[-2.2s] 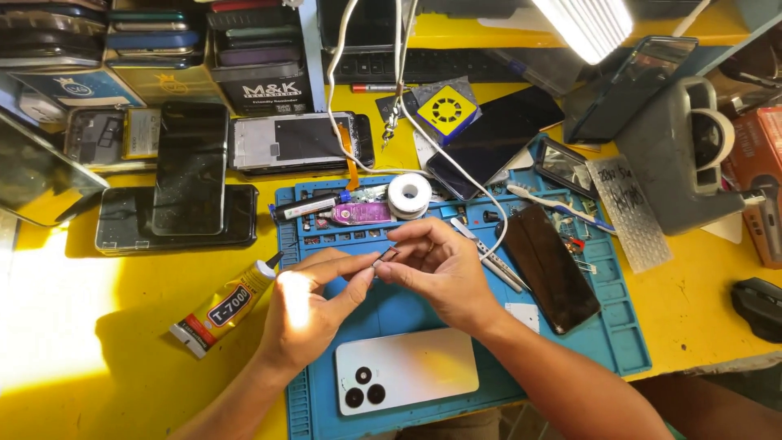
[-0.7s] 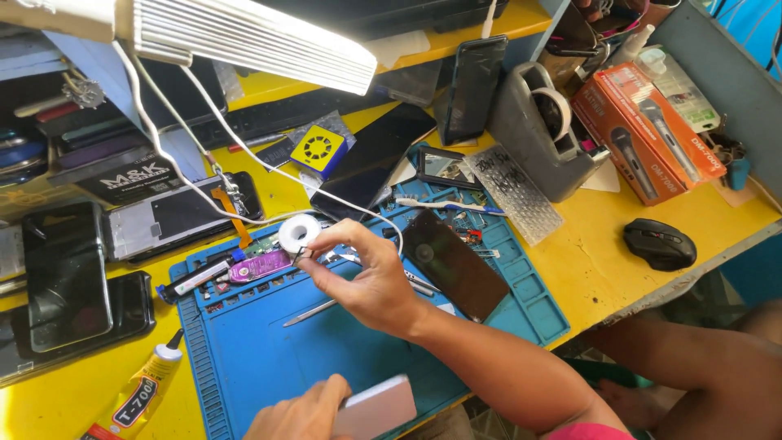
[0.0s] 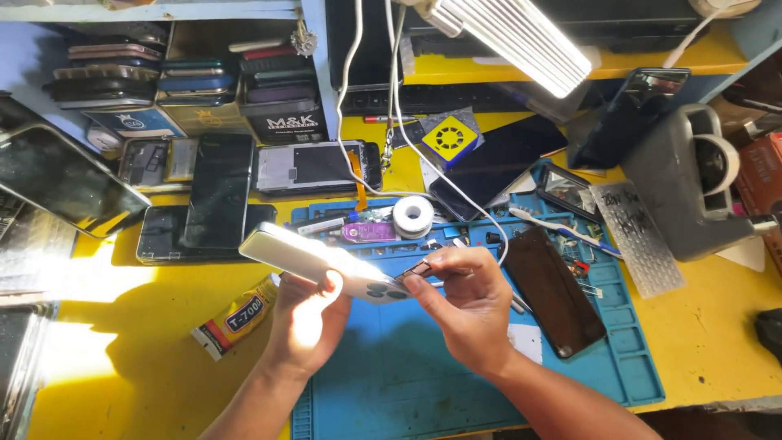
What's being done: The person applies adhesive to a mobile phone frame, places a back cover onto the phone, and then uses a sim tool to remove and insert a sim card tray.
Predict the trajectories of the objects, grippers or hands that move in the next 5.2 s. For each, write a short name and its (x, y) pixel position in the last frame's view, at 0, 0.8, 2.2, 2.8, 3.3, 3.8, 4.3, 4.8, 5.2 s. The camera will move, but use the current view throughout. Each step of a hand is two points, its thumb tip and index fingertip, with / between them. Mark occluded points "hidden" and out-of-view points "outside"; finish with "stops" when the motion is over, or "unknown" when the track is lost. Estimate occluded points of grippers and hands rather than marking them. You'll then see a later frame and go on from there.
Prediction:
white-backed smartphone: (325, 264) (321, 266) (303, 273) (402, 345) (354, 248) (341, 293) (356, 310) stops
small SIM card tray: (415, 271) (409, 269) (384, 296) hidden hidden hidden hidden hidden hidden
left hand: (338, 276)/(344, 258) (304, 247)/(321, 230) (307, 267)/(299, 244) (412, 332)/(424, 323) (307, 253)/(331, 224) (342, 280)/(341, 267) (379, 304)/(370, 288) (381, 316)/(381, 302) (374, 311)/(373, 294)
right hand: (413, 285)/(438, 270) (409, 279)/(431, 260) (385, 314)/(386, 301) (411, 292)/(399, 281) (409, 296)/(410, 245) (392, 318)/(381, 303) (398, 326)/(400, 327) (399, 322)/(402, 334) (404, 317)/(406, 325)

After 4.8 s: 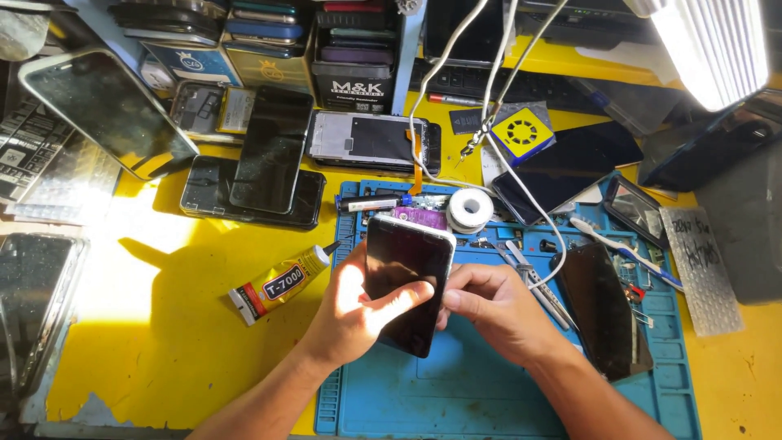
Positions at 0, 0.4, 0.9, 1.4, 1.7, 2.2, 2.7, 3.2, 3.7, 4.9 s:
white-backed smartphone: (407, 284) (411, 283) (416, 285) (431, 293) (402, 273) (391, 276) (379, 265) (382, 290) (384, 309) (384, 323)
left hand: (429, 289)/(428, 275) (418, 284)/(418, 266) (422, 285)/(418, 269) (429, 294)/(434, 283) (400, 266)/(405, 245) (359, 239)/(368, 238) (376, 270)/(369, 259) unknown
right hand: (444, 298)/(443, 311) (448, 294)/(446, 303) (450, 299)/(446, 307) (469, 293)/(460, 285) (422, 310)/(417, 264) (421, 314)/(411, 298) (418, 310)/(414, 290) (488, 347)/(491, 346) (693, 18)/(679, 37) (781, 127)/outside

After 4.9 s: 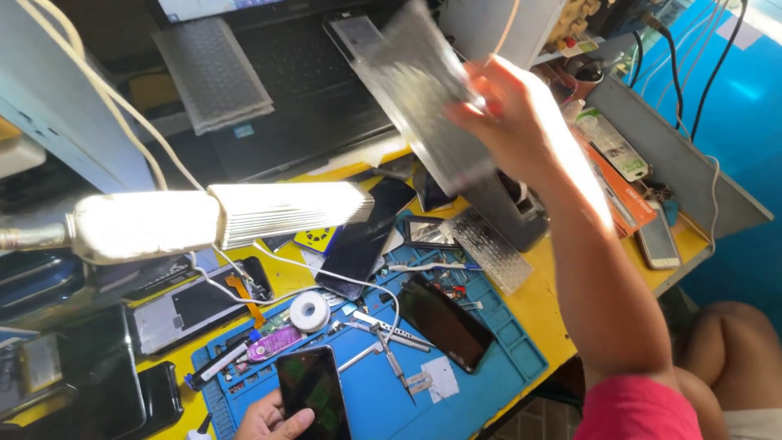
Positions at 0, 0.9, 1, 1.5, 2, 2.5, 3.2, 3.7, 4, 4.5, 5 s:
white-backed smartphone: (313, 396) (404, 326) (417, 323) (321, 56) (292, 54) (306, 64) stops
bubble wrap pouch: (422, 98) (473, 292) stops
left hand: (311, 406)/(314, 384) (403, 349)/(407, 322) (416, 357)/(412, 310) (372, 373)/(380, 364) (366, 375)/(373, 363) (364, 374)/(372, 363) (362, 374)/(368, 363) stops
right hand: (448, 108)/(464, 66) (400, 375)/(411, 319) (418, 366)/(422, 313) (325, 101)/(340, 64) (281, 76)/(303, 48) (327, 36)/(346, 22) (423, 79)/(437, 35) (409, 47)/(432, 11) (362, 77)/(385, 43) (367, 83)/(387, 48) (353, 64)/(381, 22)

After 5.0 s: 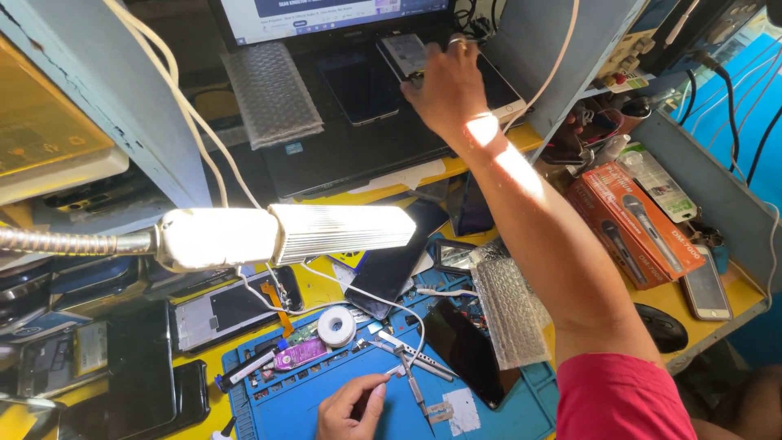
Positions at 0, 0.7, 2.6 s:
bubble wrap pouch: (510, 312) (510, 312) (495, 333)
left hand: (385, 388)/(390, 379) (382, 390)/(388, 380) outside
right hand: (402, 87)/(431, 51) (348, 126)/(372, 81) (507, 344)/(464, 347)

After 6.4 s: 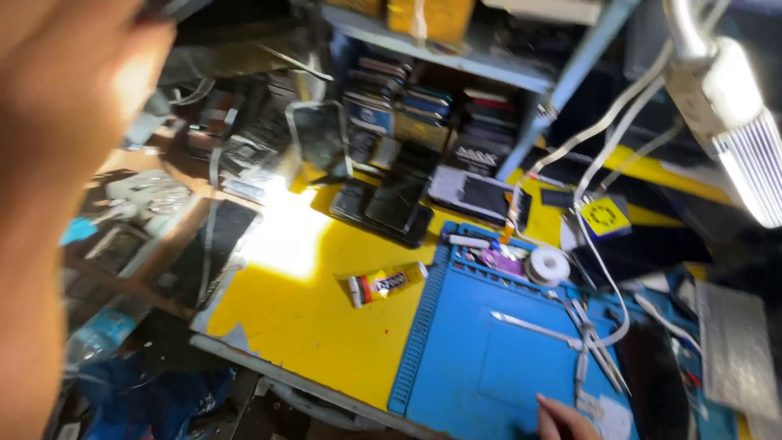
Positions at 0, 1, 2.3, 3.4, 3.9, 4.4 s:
yellow T-7000 glue tube: (387, 284) (414, 270) (474, 185) stops
black smartphone: hidden (520, 401) (513, 330) (501, 336) (427, 247) (514, 285)
black-rimmed clear phone case: hidden (515, 406) (502, 334) (488, 343) (461, 329) (393, 304)
left hand: (138, 8)/(115, 56) (420, 280)/(433, 252) (497, 367)/(534, 291) (505, 381)/(530, 301) (407, 219)/(452, 209) (545, 265)/(508, 219)
right hand: (539, 412)/(531, 397) (578, 417)/(558, 383) (555, 372)/(544, 325) (537, 319)/(518, 332) (528, 322)/(497, 320) (559, 307)/(523, 260)

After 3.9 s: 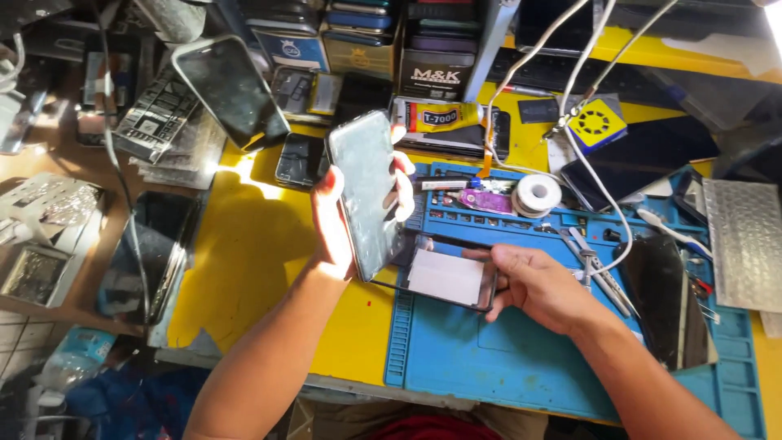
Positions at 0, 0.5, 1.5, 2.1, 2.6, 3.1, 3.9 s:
black smartphone: (367, 193) (471, 218) (442, 226) (436, 266) (429, 254) (465, 242) (463, 238)
black-rimmed clear phone case: (434, 270) (358, 259) stops
left hand: (332, 166)/(391, 143) (500, 190)/(459, 143) (573, 362)/(617, 313) (360, 270)/(351, 211) (312, 301)/(287, 263) (94, 331)/(89, 335) (27, 332)/(22, 332)
right hand: (495, 253)/(465, 256) (520, 235)/(480, 187) (541, 246)/(509, 228) (475, 259)/(413, 252) (439, 248)/(416, 233) (476, 243)/(459, 223) (471, 237)/(458, 215)

